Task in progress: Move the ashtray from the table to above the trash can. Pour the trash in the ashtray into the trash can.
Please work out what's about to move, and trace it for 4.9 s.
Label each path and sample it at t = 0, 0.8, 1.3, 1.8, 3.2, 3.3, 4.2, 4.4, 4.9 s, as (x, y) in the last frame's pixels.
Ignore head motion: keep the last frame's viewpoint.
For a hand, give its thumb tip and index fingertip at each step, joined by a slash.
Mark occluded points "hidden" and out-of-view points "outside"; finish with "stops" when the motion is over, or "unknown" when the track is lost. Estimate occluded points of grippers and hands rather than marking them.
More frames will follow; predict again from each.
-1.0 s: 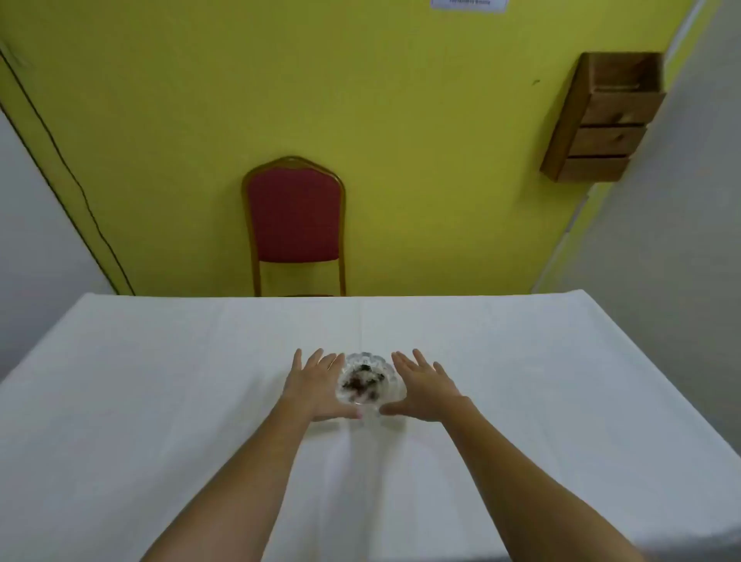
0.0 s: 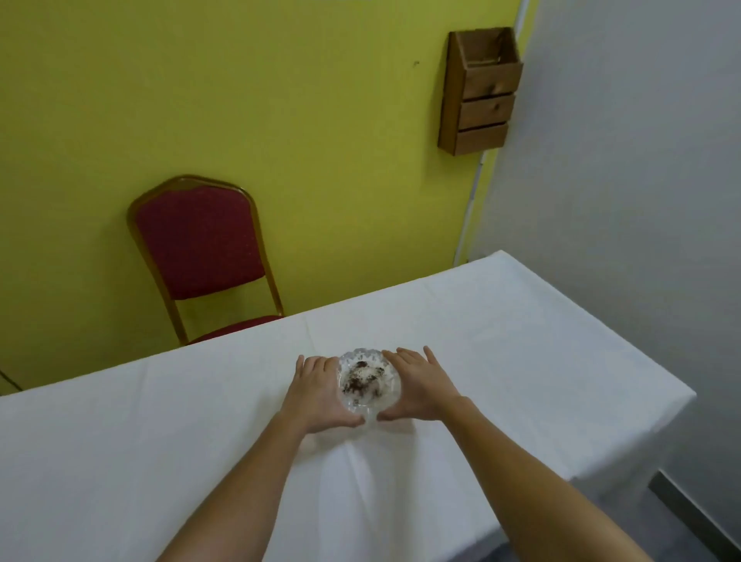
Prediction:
clear glass ashtray: (368, 381) outside outside outside outside outside outside outside outside
left hand: (367, 417)/(341, 362) outside outside outside outside outside stops
right hand: (376, 416)/(384, 347) outside outside outside outside outside outside outside outside

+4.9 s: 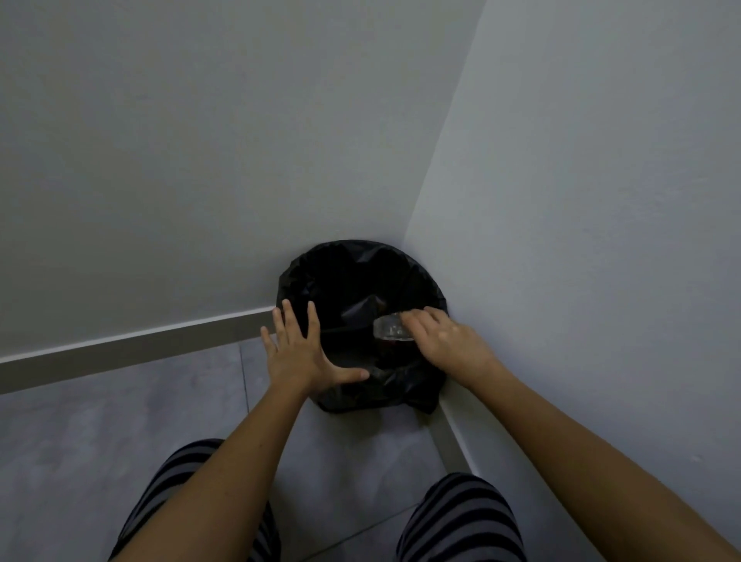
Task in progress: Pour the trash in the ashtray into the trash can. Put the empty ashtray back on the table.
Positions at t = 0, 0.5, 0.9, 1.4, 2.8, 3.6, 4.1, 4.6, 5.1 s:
clear glass ashtray: (395, 328) (389, 346) (396, 338) (408, 301) hidden hidden hidden hidden hidden
right hand: (417, 327)/(408, 315) (412, 336)/(402, 325) (421, 335)/(412, 326) (428, 295)/(429, 290) unknown

